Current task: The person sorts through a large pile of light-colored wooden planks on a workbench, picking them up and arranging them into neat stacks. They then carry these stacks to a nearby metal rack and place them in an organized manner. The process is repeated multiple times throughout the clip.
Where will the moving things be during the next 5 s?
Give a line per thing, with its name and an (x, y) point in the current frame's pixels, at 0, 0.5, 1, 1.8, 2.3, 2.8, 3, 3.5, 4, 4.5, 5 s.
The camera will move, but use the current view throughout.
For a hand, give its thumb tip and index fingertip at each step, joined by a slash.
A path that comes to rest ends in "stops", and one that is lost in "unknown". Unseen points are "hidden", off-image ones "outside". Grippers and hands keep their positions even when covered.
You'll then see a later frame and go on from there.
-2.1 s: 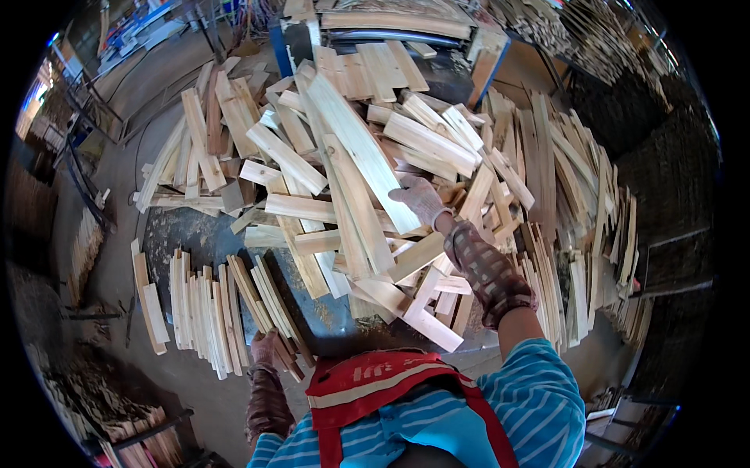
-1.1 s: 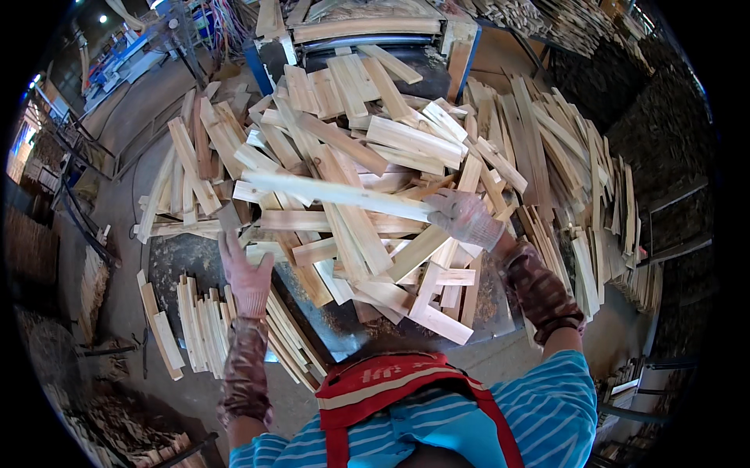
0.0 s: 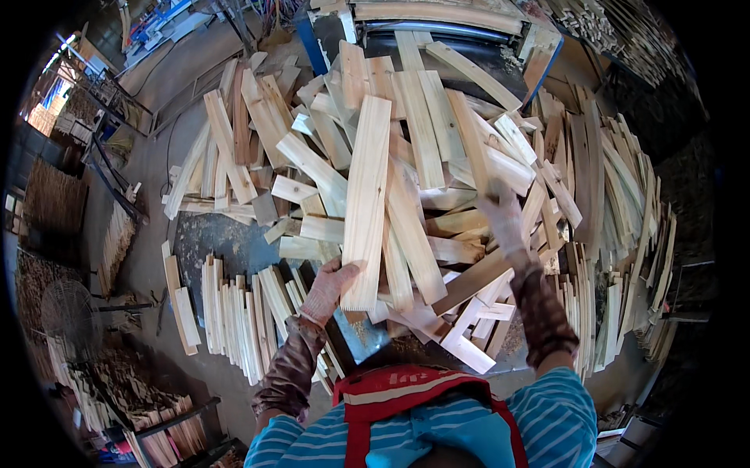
long wide pale plank: (367, 201) (375, 199) (404, 202) (597, 243) (666, 248) stops
tan wooden plank: (471, 140) (477, 193) (477, 193) (477, 193) (477, 193) (477, 193) (477, 193) (442, 181) (403, 210) hidden hidden
narrow pale plank: (394, 252) (394, 252) (394, 252) (394, 252) (394, 252) (394, 252) (394, 252) (388, 247) (380, 248) (361, 251) (366, 247)
wide tan plank: (412, 234) (412, 234) (412, 234) (412, 234) (412, 234) (412, 234) (412, 234) (412, 234) (416, 194) (418, 159) (456, 239)
left hand: (357, 265)/(359, 259) (364, 273)/(375, 262) (382, 272)/(400, 265) (335, 318)/(335, 312) (332, 327)/(336, 315) (314, 333)/(319, 330) (317, 338)/(316, 332) (396, 279)/(391, 264) (384, 284)/(385, 276) (369, 288)/(372, 278) (370, 277)/(364, 266)
right hand: (480, 199)/(488, 186) (415, 285)/(417, 272) (440, 294)/(431, 280) (610, 316)/(610, 308) (658, 252)/(660, 245) (511, 258)/(507, 244) (473, 241)/(482, 215) (441, 254)/(459, 218) (423, 262)/(435, 226) (437, 218)/(455, 174) (474, 242)/(443, 244)

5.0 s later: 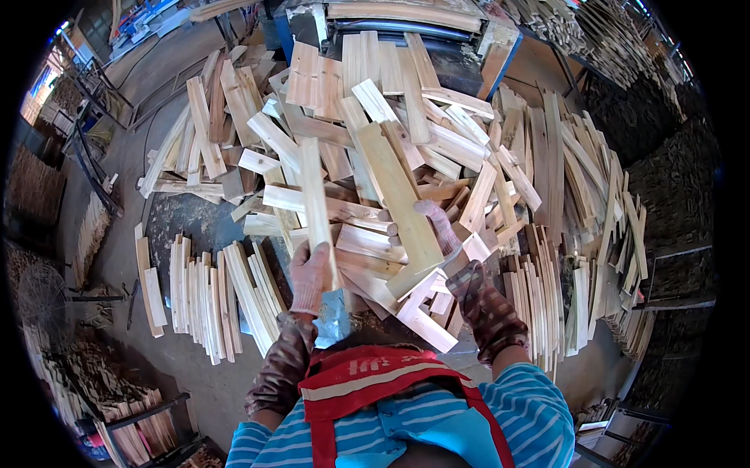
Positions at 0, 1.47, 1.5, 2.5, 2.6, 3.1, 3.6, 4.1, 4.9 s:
narrow pale plank: (316, 211) (254, 298) (255, 297) (248, 293) (248, 293) hidden hidden hidden hidden
short pale plank: hidden (294, 180) (294, 180) (508, 300) (510, 297) (529, 263) (529, 263) hidden hidden
long tan plank: (412, 94) (412, 94) (412, 94) (412, 94) (412, 94) (412, 94) (391, 112) (307, 156) (243, 218)
white knotted plank: (381, 113) (381, 113) (381, 113) (381, 113) (381, 113) (381, 113) (381, 113) (384, 120) (272, 247)
cream wooden plank: (370, 148) (370, 148) (370, 148) (370, 148) (370, 148) (370, 148) (370, 148) (370, 148) (356, 97)
left hand: (324, 246)/(318, 238) (263, 310)/(246, 300) (262, 309)/(244, 301) (292, 312)/(272, 282) (291, 311)/(273, 282) (276, 312)/(264, 293) (350, 212)/(336, 187) (332, 212)/(328, 188) (290, 278)/(287, 262)
right hand: (418, 204)/(390, 210) (333, 227)/(350, 192) (331, 227)/(349, 191) (505, 332)/(511, 333) (508, 330)/(517, 319) (461, 187)/(476, 166) (390, 193)/(405, 171) (388, 167)/(401, 151) (372, 171)/(389, 135)

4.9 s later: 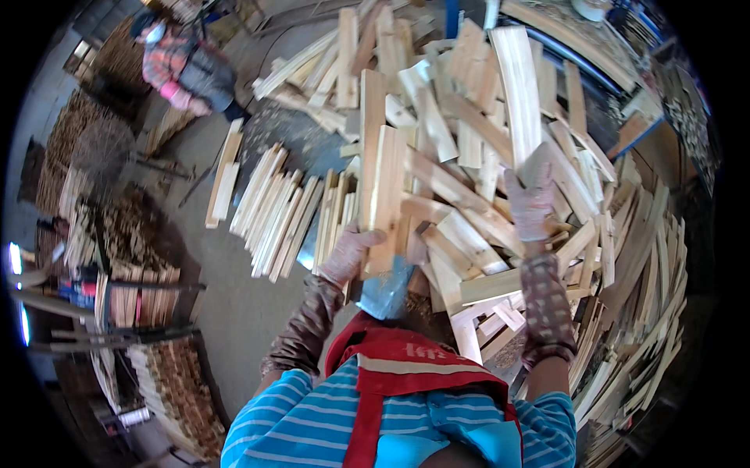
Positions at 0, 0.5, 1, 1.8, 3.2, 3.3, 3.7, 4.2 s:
long tan plank: (370, 158) (319, 218) (322, 222) (308, 205) (294, 224) stops
white knotted plank: (387, 199) (329, 227) (329, 238) (329, 238) hidden hidden hidden hidden
cream wooden plank: (517, 99) (368, 233) (369, 238) (366, 249) hidden hidden hidden hidden
long light plank: (463, 199) (463, 199) (463, 199) (463, 199) (494, 232) (499, 238) stops
left hand: (384, 235)/(386, 218) (324, 264)/(321, 253) (322, 246)/(321, 243) (292, 250)/(281, 231) (441, 228)/(428, 189) (449, 225)/(431, 187) (447, 245)/(442, 202) (458, 240)/(452, 201)
right hand: (505, 175)/(532, 150) (374, 279)/(379, 267) (363, 280)/(377, 282) (387, 293)/(393, 284) (489, 294)/(497, 288) (529, 277)/(536, 263) (651, 85)/(650, 80) (555, 434)/(550, 396)

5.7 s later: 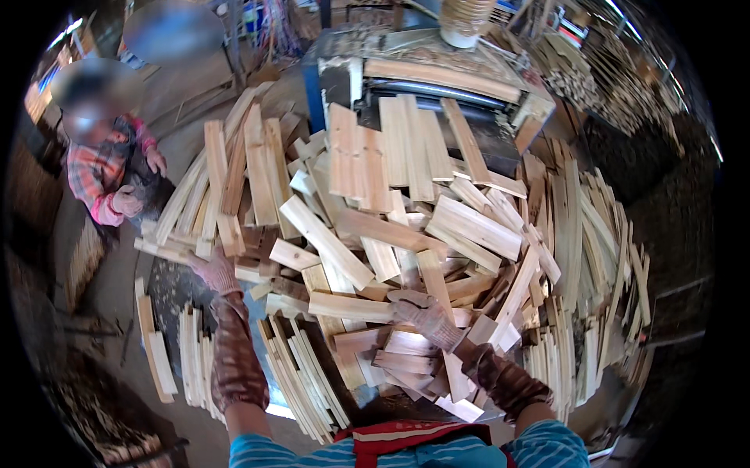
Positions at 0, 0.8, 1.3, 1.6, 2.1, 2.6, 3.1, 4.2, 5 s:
short wide pinkish plank: (345, 152) (347, 154) (317, 206) (396, 228) (487, 359) (572, 363) (588, 339) hidden hidden
short pinkish knotted plank: (373, 170) (373, 170) (380, 162) (402, 223) (500, 362) (575, 366) (595, 336) hidden hidden
pale wooden plank: (394, 140) (394, 140) (394, 140) (394, 140) hidden hidden hidden (392, 139) (426, 269)
long pale plank: (416, 147) (427, 136) (427, 148) (427, 148) (427, 148) (427, 148) (427, 148) (427, 148) (440, 257)
short cream plank: (436, 146) (436, 146) (436, 146) (436, 146) (436, 146) (436, 146) (436, 146) (436, 146) (467, 270)
brown streaked plank: (465, 140) (465, 140) (465, 140) (465, 140) hidden hidden hidden (459, 141) (464, 267)
left hand: (220, 245)/(190, 247) (334, 179)/(333, 173) (304, 251)/(303, 232) (407, 302)/(389, 270) (379, 401)/(381, 382) (388, 371)/(377, 356) (457, 375)/(443, 358) (394, 163)/(391, 161) (451, 314)/(424, 299)
right hand: (402, 303)/(393, 297) (423, 194)/(438, 174) (378, 187)/(387, 170) (393, 282)/(385, 270) (480, 397)/(483, 381) (556, 391)/(566, 383) (584, 361)/(589, 356) (476, 162)/(467, 158) (482, 336)/(473, 322)

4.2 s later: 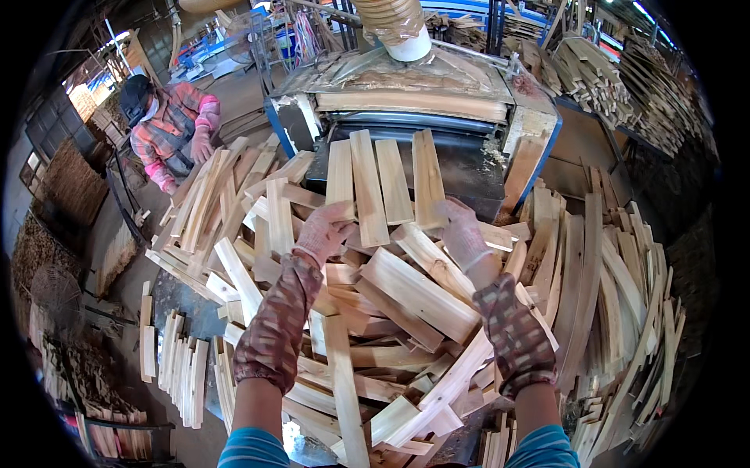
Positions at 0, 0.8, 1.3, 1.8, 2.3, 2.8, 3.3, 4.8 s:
long light plank: (345, 386) (345, 386) (345, 386) (345, 386) (345, 386) (345, 386) (345, 386) (291, 370)
pale wooden plank: (340, 179) (310, 337) (183, 372) (210, 374) (205, 367) hidden hidden hidden
long pale plank: (368, 187) (323, 326) (189, 366) (218, 381) (213, 373) hidden hidden hidden
short cream plank: (394, 181) (355, 350) (214, 301) (241, 403) (251, 393) hidden hidden hidden
brown streaked plank: (428, 178) (369, 350) (223, 292) (247, 399) (257, 392) hidden hidden hidden
left hand: (342, 206)/(345, 202) (348, 387)/(330, 361) (215, 409)/(197, 394) (235, 414)/(222, 400) (227, 399)/(226, 391) (188, 265)/(197, 268) (186, 250)/(197, 249) (312, 440)/(315, 415)
right hand: (436, 206)/(429, 201) (376, 422)/(373, 403) (251, 356)/(253, 343) (238, 426)/(256, 414) (264, 428)/(271, 412) (241, 282)/(251, 283) (253, 272)/(255, 280) (306, 461)/(315, 440)

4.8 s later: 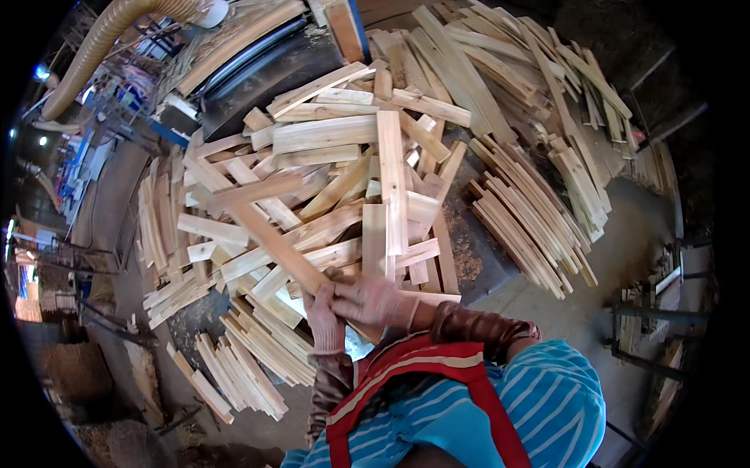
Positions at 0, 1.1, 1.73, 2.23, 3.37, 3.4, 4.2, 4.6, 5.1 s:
long light plank: (279, 249) (284, 240) (295, 269) (314, 285) (334, 264) (344, 264) (280, 340) stops
tan knotted plank: (267, 234) (452, 142) (484, 204) (495, 195) (485, 228) (484, 228) (482, 242) stops
pinkish pale plank: (393, 181) (393, 181) (393, 181) (393, 181) (393, 181) (393, 181) (384, 176) (287, 195) (251, 369)
left hand: (328, 285)/(319, 267) (305, 253)/(300, 246) (333, 274)/(321, 265) (295, 301)/(323, 277) (329, 268)/(349, 263) (336, 265)/(357, 261) (399, 180)/(385, 159) (336, 239)/(290, 223) (268, 378)/(265, 381)
right hand: (339, 308)/(331, 283) (462, 224)/(482, 196) (494, 248)/(492, 241) (505, 228)/(504, 225) (517, 252)/(521, 238) (516, 248)/(521, 232) (496, 249)/(502, 217) (456, 235)/(462, 209) (386, 232)/(397, 213)

